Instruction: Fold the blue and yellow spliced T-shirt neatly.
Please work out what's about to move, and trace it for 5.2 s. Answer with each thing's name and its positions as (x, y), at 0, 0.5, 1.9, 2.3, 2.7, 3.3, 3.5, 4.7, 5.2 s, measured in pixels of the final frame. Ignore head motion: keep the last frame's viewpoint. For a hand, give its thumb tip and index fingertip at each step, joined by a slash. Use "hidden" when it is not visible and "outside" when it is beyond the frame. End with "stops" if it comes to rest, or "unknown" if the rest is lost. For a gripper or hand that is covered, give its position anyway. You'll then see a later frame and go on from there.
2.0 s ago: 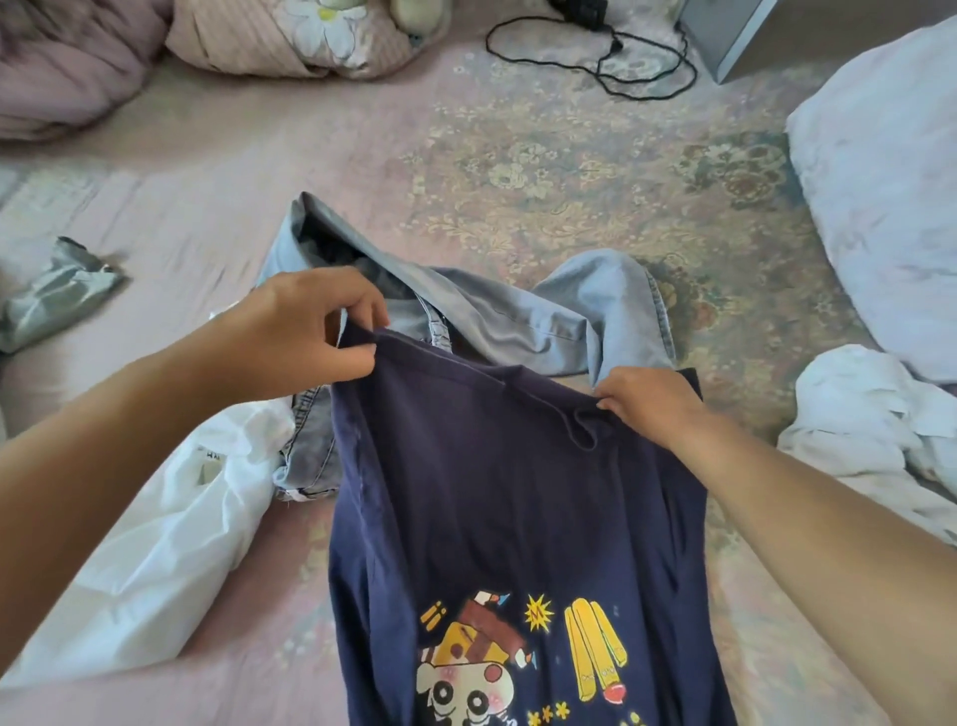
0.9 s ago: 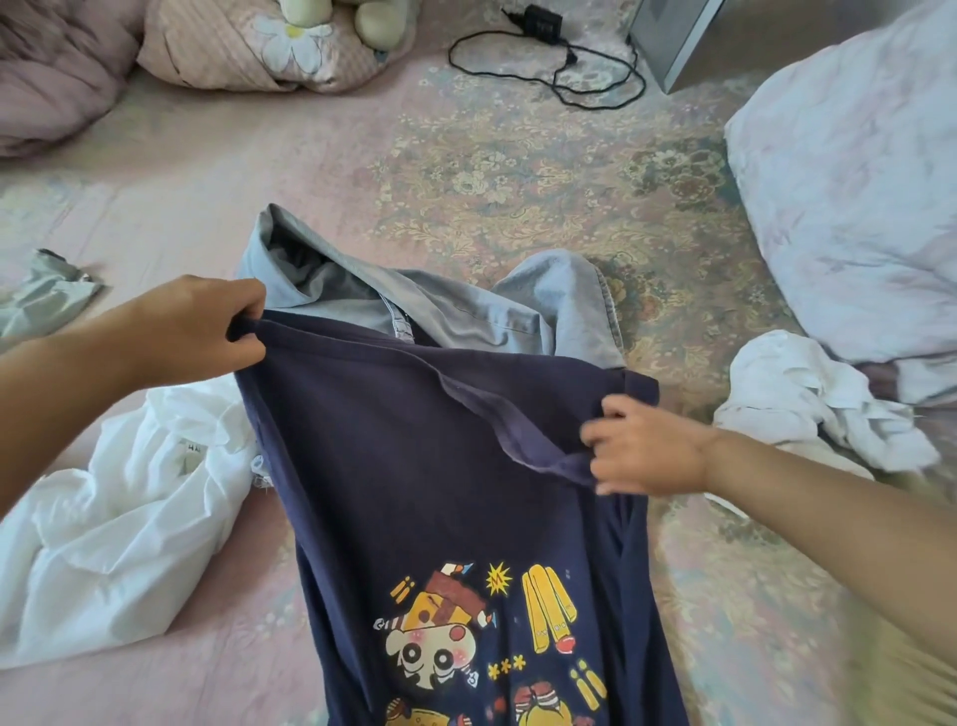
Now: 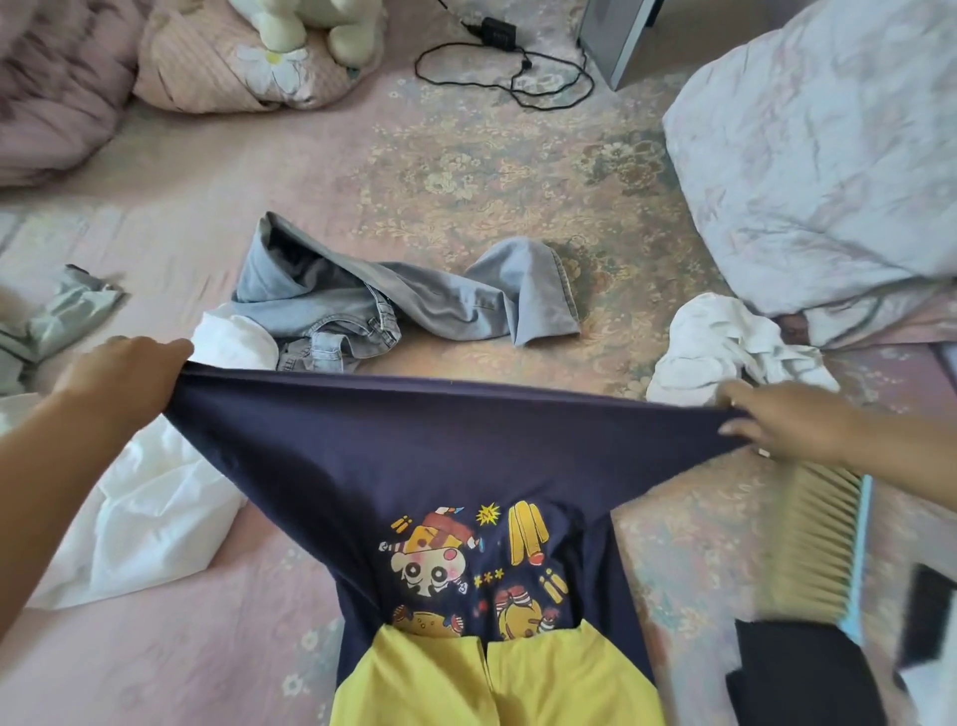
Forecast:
navy and yellow printed T-shirt: (471, 546) (475, 561) (454, 482) (454, 466) (466, 480) (465, 489) (458, 487) (421, 446) (421, 446)
light blue jeans: (386, 296) (386, 296) (386, 296) (386, 296) (386, 296) (386, 296) (386, 296) (363, 297) (274, 133)
left hand: (142, 381)/(159, 371) (105, 384)/(118, 385) (246, 324)/(241, 318) (303, 327)/(304, 327) (413, 315)/(418, 308) (391, 439)/(392, 436) (363, 395)/(359, 371) (278, 413)/(264, 386) (273, 414)/(270, 390)
right hand: (715, 448)/(708, 417) (695, 401)/(698, 348) (645, 311)/(633, 308) (617, 310)/(601, 314) (568, 323)/(549, 324) (463, 369)/(473, 366) (450, 366)/(458, 348) (357, 318)/(345, 299) (226, 133)/(243, 100)

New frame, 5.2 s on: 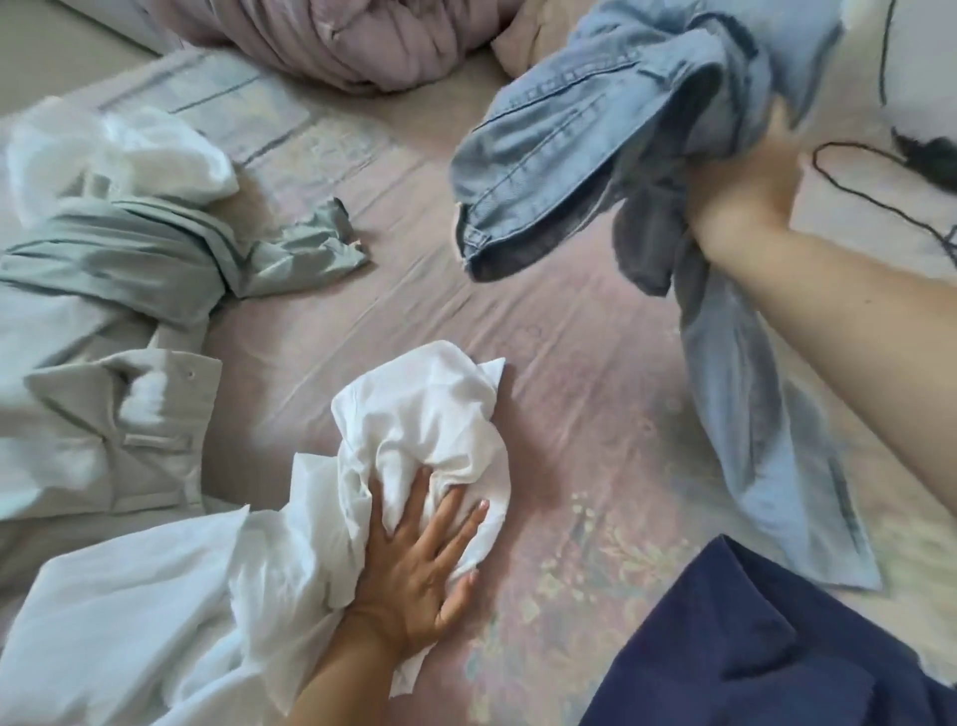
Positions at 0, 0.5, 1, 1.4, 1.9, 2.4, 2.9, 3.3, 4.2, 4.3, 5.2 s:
navy and yellow printed T-shirt: (755, 659) (755, 659) (755, 659) (755, 659) (755, 659) (755, 659) outside outside outside outside outside
light blue jeans: (688, 165) (474, 286) stops
white shirt: (299, 554) (299, 554) (291, 550) (333, 522) (304, 432) (324, 423) stops
left hand: (474, 559)/(479, 504) (466, 553)/(476, 492) (466, 558)/(485, 500) (388, 597)/(433, 549) (461, 455)/(475, 361) outside/(672, 696) outside/(681, 688) outside outside outside outside
right hand: (699, 144)/(744, 108) (419, 393)/(414, 301) (485, 483)/(458, 444) (570, 718)/(572, 619) outside/(667, 695) outside/(769, 712) (788, 649)/(807, 655) (800, 569)/(780, 558) (729, 510)/(721, 504) (730, 504)/(727, 492) outside

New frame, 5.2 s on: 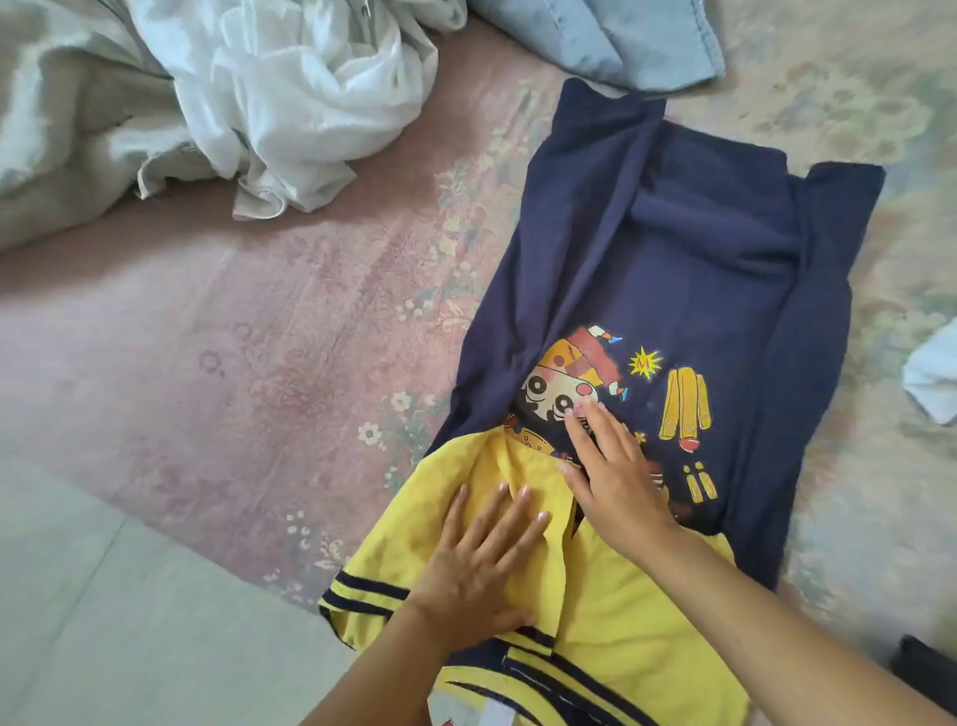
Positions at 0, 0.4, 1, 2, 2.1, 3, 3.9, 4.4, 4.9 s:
navy and yellow printed T-shirt: (621, 404) (619, 446) (581, 436) (580, 321) (591, 308) (596, 230) (580, 261) (587, 259) (571, 231)
left hand: (529, 619)/(531, 507) (447, 531)/(423, 477) (363, 510)/(342, 534) (514, 339)/(483, 309) (513, 337)/(488, 313) (472, 318)/(453, 329) (411, 340)/(447, 328) (409, 332)/(427, 311) (457, 339)/(433, 324)
right hand: (563, 451)/(570, 409) (560, 477)/(576, 472) (530, 439)/(529, 411) (624, 129)/(629, 113) (623, 134)/(636, 119) (615, 2)/(640, 15) outside (637, 44)/(639, 24) outside

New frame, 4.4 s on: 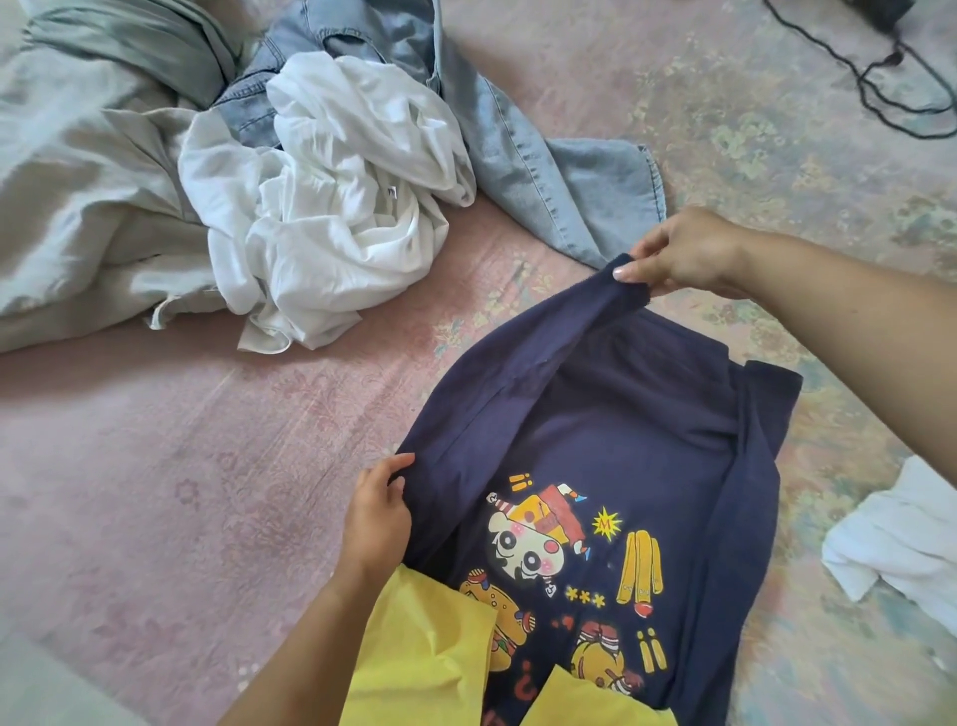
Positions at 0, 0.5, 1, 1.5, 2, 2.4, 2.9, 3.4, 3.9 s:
navy and yellow printed T-shirt: (580, 539) (577, 548) (571, 561) (567, 561) (554, 570) (508, 571) (501, 565) (530, 550) (518, 520)
left hand: (394, 480)/(413, 457) (440, 494)/(418, 475) (390, 496)/(404, 489) (457, 638)/(488, 582) (297, 692)/(344, 670) (153, 539)/(172, 497) (126, 588)/(118, 593) (380, 496)/(356, 475) (291, 499)/(284, 530)
right hand: (617, 283)/(619, 266) (631, 225)/(626, 189) (677, 234)/(670, 203) (649, 228)/(638, 212) (652, 223)/(634, 202) (608, 216)/(603, 202) (612, 189)/(611, 181) (649, 178)/(644, 168) (563, 175)/(557, 185)

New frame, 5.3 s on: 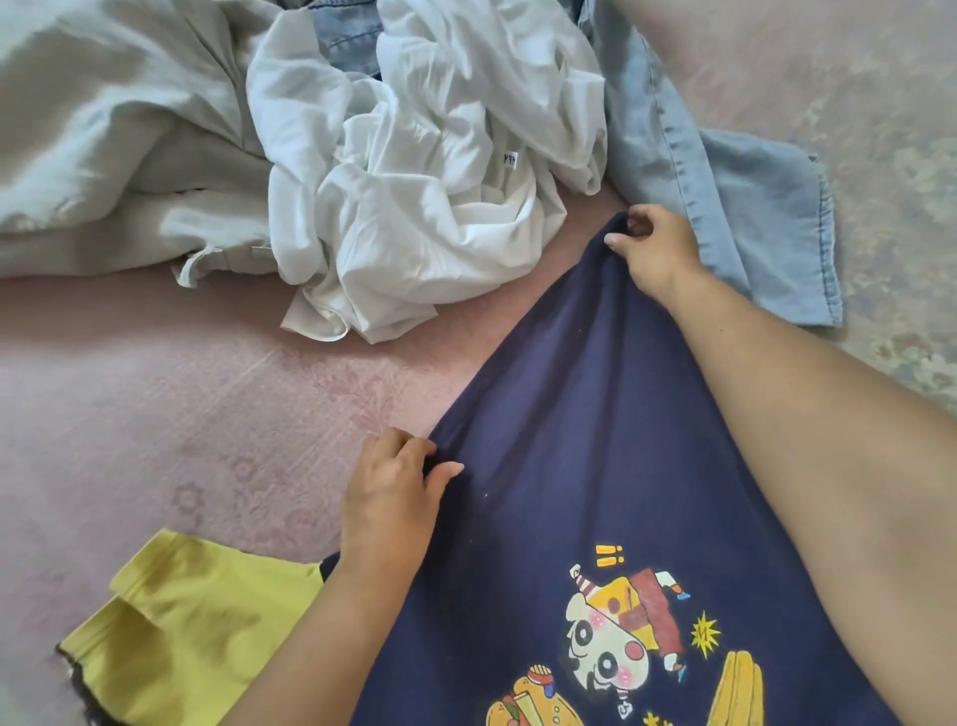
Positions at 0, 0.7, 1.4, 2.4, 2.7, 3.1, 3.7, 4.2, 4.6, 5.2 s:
navy and yellow printed T-shirt: (598, 576) (583, 553) (616, 514) (641, 577) (641, 572) (626, 615) (656, 573) (704, 570) (672, 565) (688, 597)
left hand: (452, 466)/(428, 458) (415, 449)/(397, 446) (525, 468)/(530, 412) (511, 462)/(476, 411) (510, 461)/(459, 427) (575, 469)/(541, 401) (840, 471)/(835, 436) (837, 407)/(813, 379) (829, 406)/(811, 390) (871, 519)/(908, 496)
right hand: (608, 233)/(621, 216) (631, 196)/(631, 198) (561, 292)/(582, 251) outside outside outside outside outside outside outside

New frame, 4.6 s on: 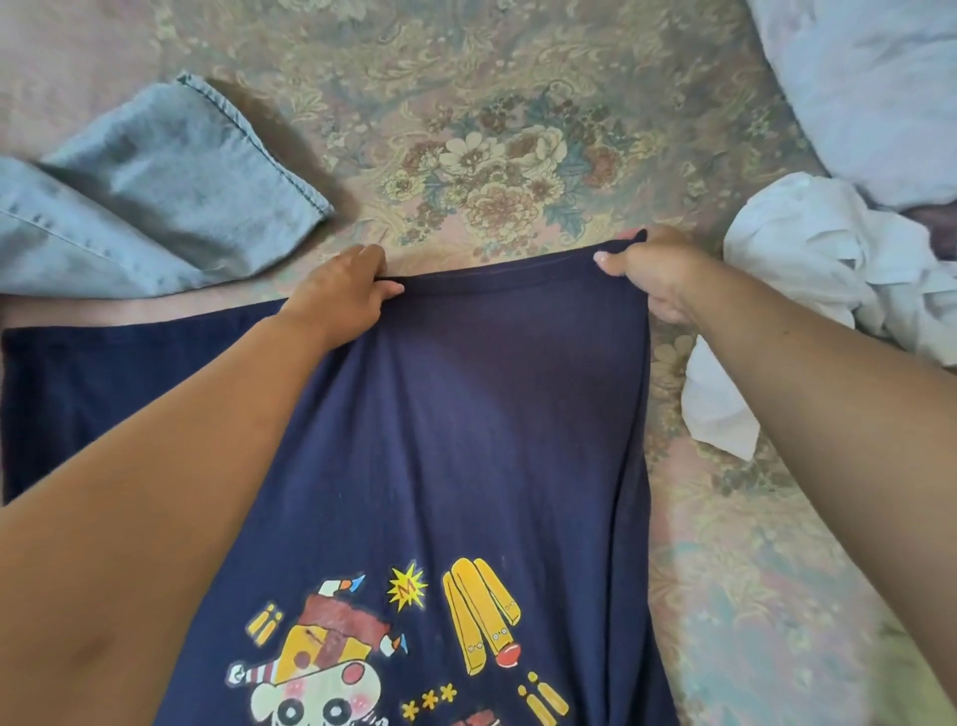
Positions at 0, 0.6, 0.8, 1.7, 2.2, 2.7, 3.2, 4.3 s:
navy and yellow printed T-shirt: (366, 554) (367, 588) (367, 588) (332, 648) (328, 636) (354, 573) (381, 533) (337, 597)
left hand: (394, 278)/(375, 276) (473, 354)/(485, 304) (583, 545)/(590, 493) outside outside (643, 335)/(621, 357) (623, 314)/(577, 281) (485, 338)/(472, 340)
right hand: (595, 252)/(609, 241) (632, 389)/(638, 337) (662, 602)/(671, 551) outside outside/(636, 715) (600, 587)/(667, 554) (624, 609)/(649, 596) outside/(609, 676)

